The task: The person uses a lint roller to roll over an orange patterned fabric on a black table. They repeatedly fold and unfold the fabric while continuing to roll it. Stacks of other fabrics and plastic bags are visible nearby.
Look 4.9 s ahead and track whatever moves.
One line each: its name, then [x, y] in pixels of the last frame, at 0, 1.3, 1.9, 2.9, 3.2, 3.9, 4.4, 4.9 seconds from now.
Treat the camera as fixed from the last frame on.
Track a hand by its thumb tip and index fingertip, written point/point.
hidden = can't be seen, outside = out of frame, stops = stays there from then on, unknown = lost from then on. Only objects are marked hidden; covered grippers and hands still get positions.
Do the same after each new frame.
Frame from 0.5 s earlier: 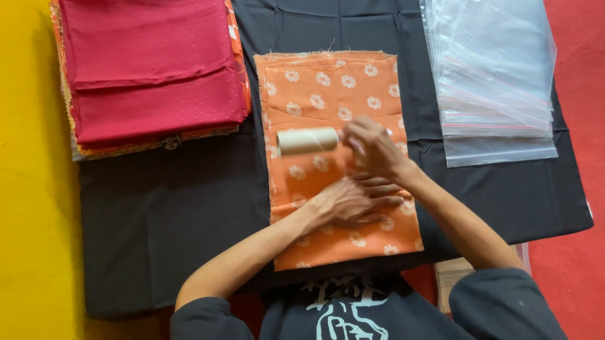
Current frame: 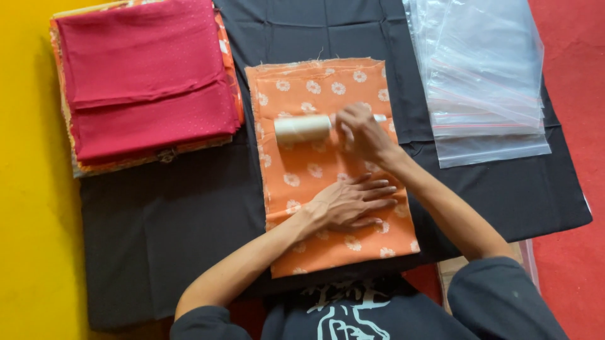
white lint roller: [316, 127] [351, 165] [358, 153] [374, 149] [371, 115] [383, 124] [385, 118] [383, 118]
right hand: [346, 129]/[342, 130] [378, 165]/[379, 168] [385, 154]/[386, 163] [402, 149]/[401, 155] [398, 120]/[396, 125] [414, 132]/[410, 136] stops

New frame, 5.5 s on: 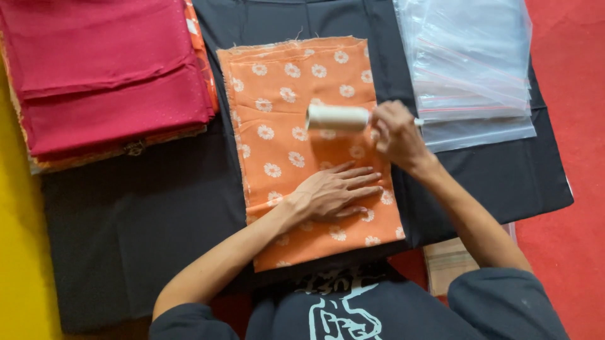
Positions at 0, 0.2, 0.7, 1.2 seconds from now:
white lint roller: [349, 118] [334, 129] [319, 141] [296, 130]
right hand: [373, 129]/[375, 128] [357, 133]/[360, 139] [344, 139]/[347, 145] [326, 134]/[325, 136]

